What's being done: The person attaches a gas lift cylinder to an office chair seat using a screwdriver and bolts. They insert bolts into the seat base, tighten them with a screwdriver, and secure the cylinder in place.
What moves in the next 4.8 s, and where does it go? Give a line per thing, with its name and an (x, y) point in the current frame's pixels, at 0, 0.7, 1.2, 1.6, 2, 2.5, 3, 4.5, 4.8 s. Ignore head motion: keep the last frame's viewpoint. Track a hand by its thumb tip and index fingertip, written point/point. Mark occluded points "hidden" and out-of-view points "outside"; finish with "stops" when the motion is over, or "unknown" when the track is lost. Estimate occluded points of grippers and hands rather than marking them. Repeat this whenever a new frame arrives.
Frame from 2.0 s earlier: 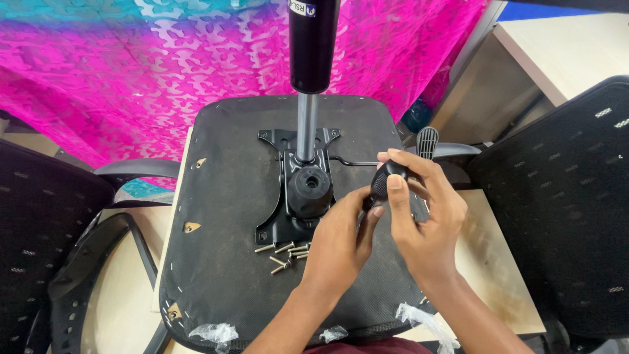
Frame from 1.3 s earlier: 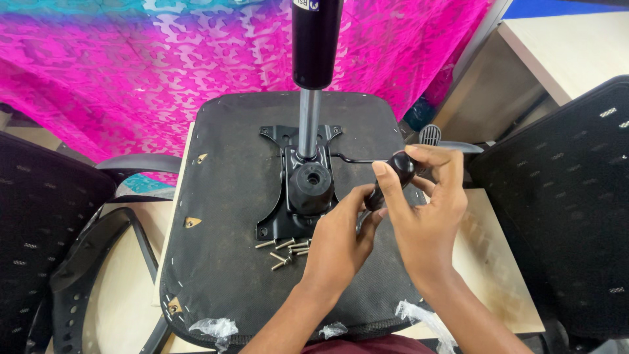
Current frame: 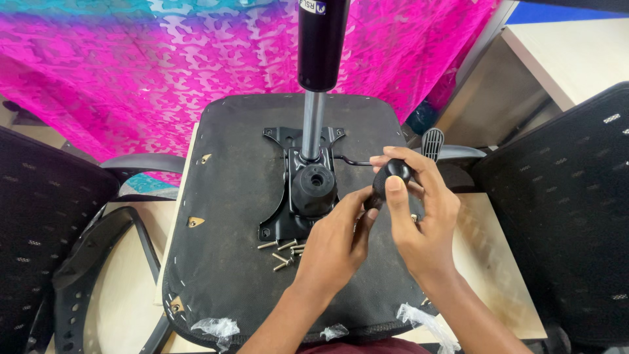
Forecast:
black-handled screwdriver: (384, 189) (386, 188) (397, 188) (344, 186) (317, 180) (309, 180) (301, 183) (254, 190) (256, 190)
silver bolt: (267, 245) (267, 245) (261, 234) (256, 226) (252, 218) (259, 227) (262, 228) stops
left hand: (375, 216)/(371, 189) (281, 248)/(273, 237) (274, 248)/(269, 243) (269, 240)/(263, 234) (258, 223)/(254, 217) (264, 233)/(262, 218) (268, 234)/(264, 218) (268, 236)/(262, 225) (269, 233)/(262, 223)
right hand: (391, 176)/(390, 152) (367, 175)/(387, 170) (384, 167)/(398, 162) (335, 177)/(343, 158) (313, 169)/(321, 153) (299, 168)/(308, 153) (286, 178)/(294, 157) (242, 167)/(226, 135) (251, 168)/(233, 141)

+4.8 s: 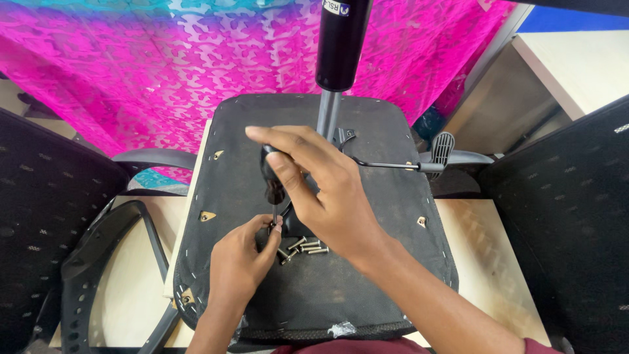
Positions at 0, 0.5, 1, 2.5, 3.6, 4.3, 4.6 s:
left hand: (279, 229)/(272, 218) (279, 228)/(274, 219) (279, 230)/(273, 221) (279, 230)/(272, 220) (279, 197)/(250, 174) (279, 201)/(258, 184) (280, 199)/(256, 180)
right hand: (270, 161)/(253, 134) (258, 170)/(249, 139) (254, 180)/(251, 139) (261, 173)/(246, 131) (250, 178)/(249, 138) (251, 182)/(248, 137) (251, 184)/(248, 141)

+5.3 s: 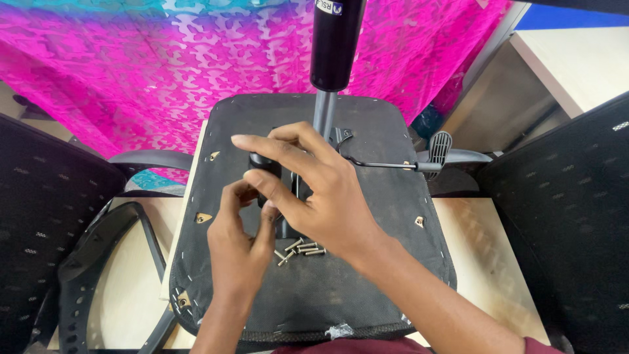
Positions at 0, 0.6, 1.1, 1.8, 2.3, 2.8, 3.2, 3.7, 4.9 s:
left hand: (276, 200)/(255, 179) (275, 201)/(250, 182) (268, 204)/(265, 183) (275, 205)/(244, 173) (257, 198)/(255, 182) (277, 200)/(243, 180) (267, 199)/(254, 186) (281, 208)/(247, 174) (280, 214)/(236, 173)
right hand: (249, 177)/(238, 136) (249, 185)/(240, 148) (250, 184)/(235, 149) (249, 180)/(234, 137) (245, 181)/(233, 144) (242, 188)/(234, 145) (248, 180)/(233, 142) (246, 188)/(236, 146) (241, 194)/(229, 153)

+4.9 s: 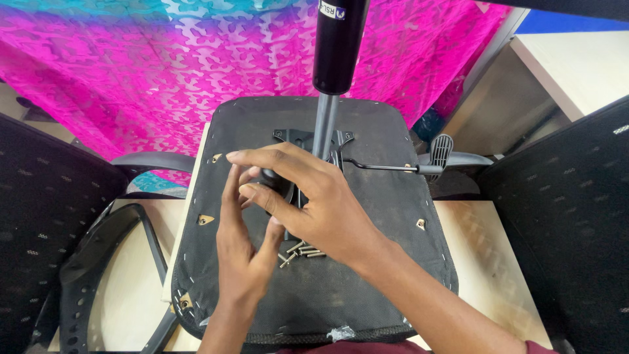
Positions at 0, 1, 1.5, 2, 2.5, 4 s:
black-handled screwdriver: (272, 187) (257, 191) (259, 188) (264, 191) (257, 192) (257, 186)
left hand: (280, 217)/(236, 176) (270, 217)/(237, 178) (274, 213)/(265, 190) (274, 222)/(249, 191) (265, 216)/(252, 190) (268, 213)/(253, 190)

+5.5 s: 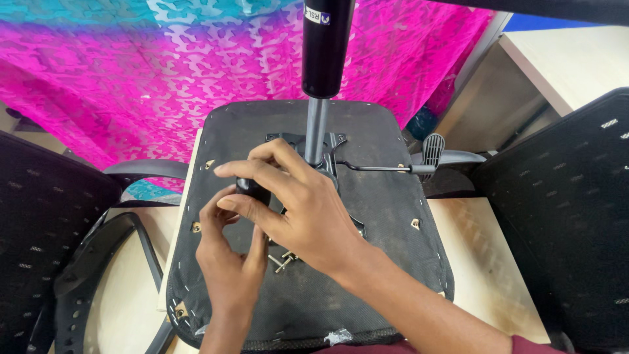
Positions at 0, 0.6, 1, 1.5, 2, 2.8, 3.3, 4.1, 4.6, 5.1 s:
black-handled screwdriver: (254, 196) (242, 196) (249, 200) (243, 195) (249, 199) (246, 199) (245, 198) (248, 206) (239, 202) (240, 203)
left hand: (262, 220)/(231, 195) (258, 218)/(224, 185) (263, 221)/(236, 204) (259, 217)/(242, 194) (264, 223)/(238, 201) (256, 220)/(239, 206) (255, 217)/(237, 196) (261, 223)/(240, 206) stops
right hand: (230, 205)/(223, 172) (223, 206)/(206, 169) (222, 212)/(211, 179) (233, 196)/(212, 158) (223, 211)/(211, 177) (228, 210)/(208, 169) (227, 207)/(209, 173) (225, 226)/(211, 187) (229, 205)/(203, 167) (225, 211)/(205, 178)

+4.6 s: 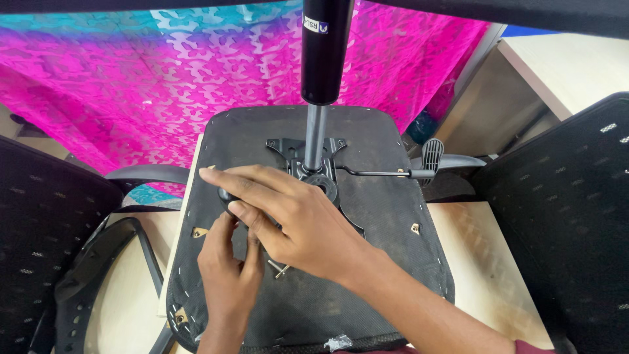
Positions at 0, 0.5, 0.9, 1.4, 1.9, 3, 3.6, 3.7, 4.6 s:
black-handled screwdriver: (239, 205) (239, 206) (243, 205) (251, 206) (240, 210) (240, 207) (243, 201) (242, 199) (312, 164)
left hand: (256, 225)/(242, 210) (259, 228)/(241, 207) (258, 224)/(236, 203) (258, 227)/(243, 212) (260, 231)/(236, 213) (264, 245)/(250, 239) (266, 246)/(257, 242) (266, 247)/(255, 244) (295, 271)/(275, 259)
right hand: (228, 208)/(202, 171) (225, 214)/(204, 182) (225, 211)/(208, 184) (229, 219)/(222, 190) (218, 225)/(205, 193) (217, 225)/(212, 190) (210, 213)/(223, 182) (208, 211)/(223, 179) (269, 162)/(288, 161)

